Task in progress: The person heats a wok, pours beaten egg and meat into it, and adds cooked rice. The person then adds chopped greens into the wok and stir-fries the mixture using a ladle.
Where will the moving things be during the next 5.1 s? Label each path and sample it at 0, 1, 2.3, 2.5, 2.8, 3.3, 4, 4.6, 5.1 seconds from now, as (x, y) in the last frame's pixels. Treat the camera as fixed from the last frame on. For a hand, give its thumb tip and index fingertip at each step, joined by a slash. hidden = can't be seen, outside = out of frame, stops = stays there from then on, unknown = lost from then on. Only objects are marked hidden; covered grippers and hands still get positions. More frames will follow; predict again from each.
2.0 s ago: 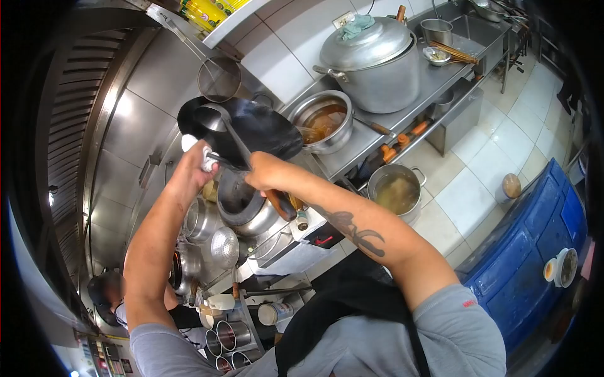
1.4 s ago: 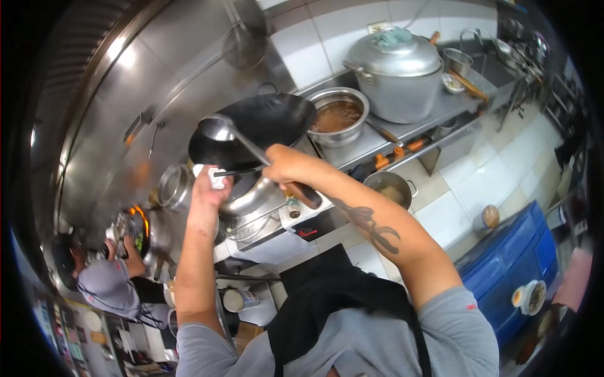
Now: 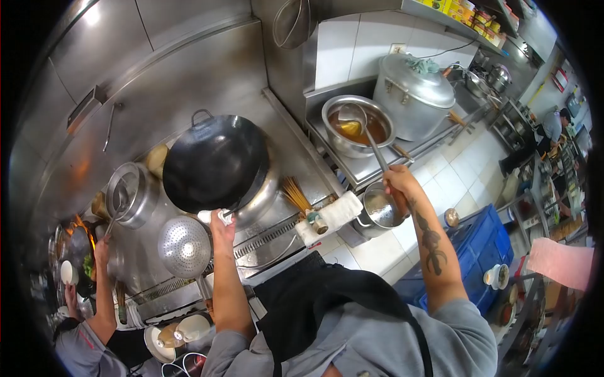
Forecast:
long steel ladle with wooden handle: (375, 151) (268, 153) (376, 152) (382, 151) (375, 137) (238, 179) (254, 182) (265, 233) outside
white cloth: (216, 217) (217, 267) (229, 270) (225, 276) stops
left hand: (218, 208)/(220, 208) (221, 272)/(218, 269) (236, 282)/(211, 266) (231, 280)/(205, 265) (253, 286)/(241, 272) (260, 304)/(250, 292) (291, 338)/(274, 332) outside outside
right hand: (386, 176)/(386, 179) (303, 162)/(291, 166) (391, 179)/(387, 177) (397, 172)/(392, 172) (402, 168)/(394, 167) (274, 196)/(268, 195) (304, 198)/(293, 186) (305, 238)/(289, 230) (309, 376)/(297, 376)

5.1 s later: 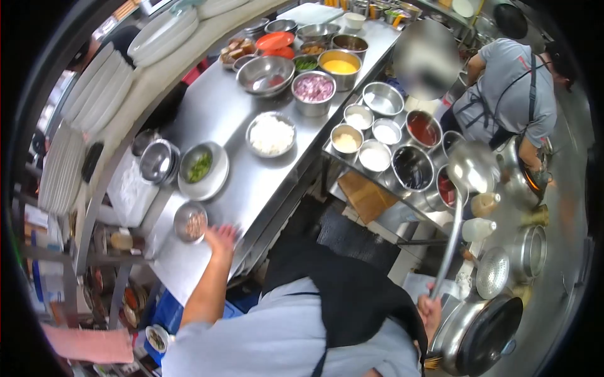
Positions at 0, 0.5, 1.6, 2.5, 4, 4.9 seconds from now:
long steel ladle with wooden handle: (455, 231) (356, 79) (367, 61) (367, 34) (499, 363) (489, 349)
small steel meat bowl: (191, 221) (177, 220) (263, 100) (308, 47) (532, 289) (528, 297)
left hand: (201, 223)/(214, 226) (180, 241)/(180, 238) (252, 120)/(251, 120) (299, 53)/(298, 56) (526, 281)/(523, 281) (524, 286)/(523, 284)
right hand: (429, 302)/(429, 286) (362, 99)/(363, 100) (381, 65)/(375, 66) (388, 39)/(369, 36) (490, 375)/(492, 367) (476, 353)/(477, 350)

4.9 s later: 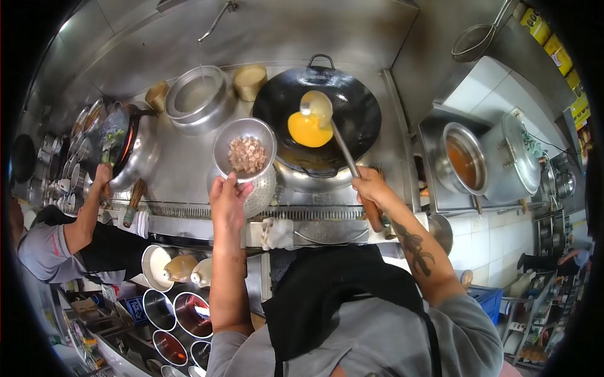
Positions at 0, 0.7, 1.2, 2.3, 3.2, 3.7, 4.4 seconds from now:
long steel ladle with wooden handle: (344, 154) (354, 152) (371, 146) (356, 145) (367, 130) (374, 147) (359, 151)
small steel meat bowl: (244, 150) (243, 152) (289, 111) (205, 197) outside hidden hidden
left hand: (232, 174)/(230, 179) (229, 175)/(228, 181) (282, 129)/(279, 133) (210, 234)/(209, 231) outside (274, 346)/(280, 346) (300, 255)/(297, 255)
right hand: (357, 183)/(352, 180) (370, 185)/(371, 174) (381, 183)/(377, 177) (374, 174)/(372, 161) (389, 153)/(380, 142) (391, 170)/(384, 155) (375, 185)/(374, 176)

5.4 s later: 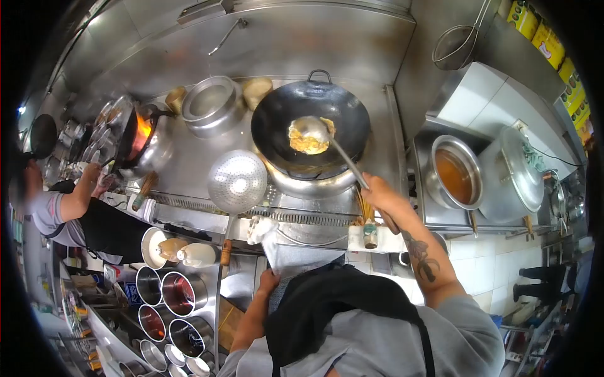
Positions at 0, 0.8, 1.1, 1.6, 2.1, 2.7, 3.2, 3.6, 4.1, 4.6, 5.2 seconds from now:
black wok: (311, 129) (311, 129) (311, 129) (311, 129) (311, 129) (311, 129) (311, 130) (311, 131) (308, 140) (309, 153) (312, 133)
long steel ladle with wooden handle: (345, 162) (341, 162) (339, 161) (332, 164) (319, 163) (336, 168) (340, 158) (337, 171) (322, 179) (337, 166) (316, 159)
white cloth: (261, 230) (261, 227) (265, 226) (259, 223) (280, 218) (301, 185) (291, 174) (292, 174) (292, 186) (289, 223) (293, 174)
left hand: (280, 273)/(275, 273) (264, 239)/(246, 220) (264, 236)/(250, 216) (259, 222)/(260, 215) (279, 210)/(290, 212) (285, 170)/(304, 173) (299, 168)/(301, 168) (299, 167)/(300, 168) (295, 179)/(299, 177) (295, 208)/(299, 208) (297, 169)/(301, 169)
right hand: (364, 193)/(365, 184) (349, 186)/(349, 182) (350, 189)/(351, 182) (348, 196)/(348, 185) (327, 185)/(325, 182) (346, 191)/(346, 190) (351, 186)/(355, 177) (358, 198)/(359, 183) (360, 215)/(353, 191) (370, 200)/(367, 182) (324, 181)/(329, 169)

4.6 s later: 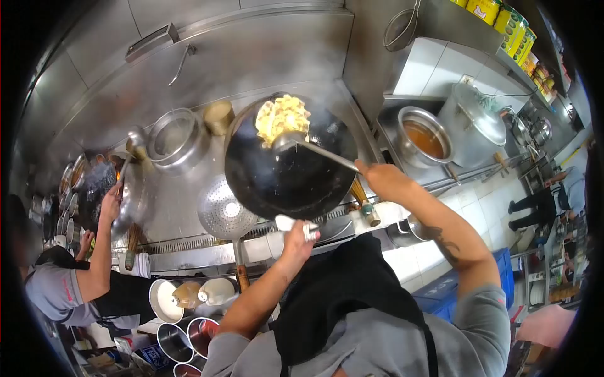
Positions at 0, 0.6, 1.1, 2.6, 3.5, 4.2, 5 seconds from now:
black wok: (291, 158) (285, 139) stops
long steel ladle with wooden handle: (332, 156) (306, 158) (316, 162) (319, 155) (320, 146) (329, 139) (330, 140)
white cloth: (297, 227) (283, 181) (285, 181) (264, 246) stops
left hand: (301, 209)/(304, 208) (288, 174)/(292, 174) (290, 174)/(293, 174) (311, 174)/(306, 170) (324, 178)/(321, 170) (320, 374)/outside outside
right hand: (372, 176)/(363, 162) (320, 175)/(319, 165) (339, 180)/(337, 171) (342, 170)/(338, 162) (341, 160)/(338, 150) (349, 156)/(343, 149) (336, 149)/(333, 145)

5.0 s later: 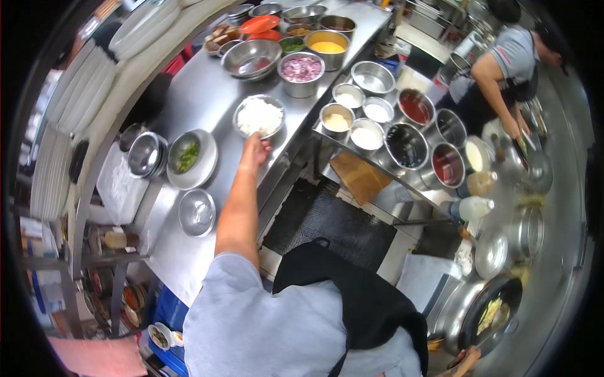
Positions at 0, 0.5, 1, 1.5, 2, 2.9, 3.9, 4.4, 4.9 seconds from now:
long steel ladle with wooden handle: (477, 347) (487, 336) (480, 350) (482, 354) (483, 355) (483, 342) (485, 349) (471, 349) hidden
steel rice bowl: (259, 117) (381, 170) (509, 271) (518, 313) (515, 321) (541, 280) (468, 172) (347, 138) (250, 125)
left hand: (261, 133)/(264, 130) (340, 175)/(340, 177) (484, 259)/(483, 258) (509, 299)/(507, 298) (511, 307)/(521, 309) (530, 273)/(529, 273) (436, 169)/(436, 177) (328, 156)/(330, 156) (240, 138)/(256, 142)
right hand: (470, 348)/(471, 347) (474, 348)/(476, 345) (461, 363)/(466, 362) (463, 362)/(464, 363) (472, 355)/(471, 354) (463, 357)/(465, 359) (472, 360)/(473, 359) (466, 350)/(466, 350) (481, 342)/(484, 338)

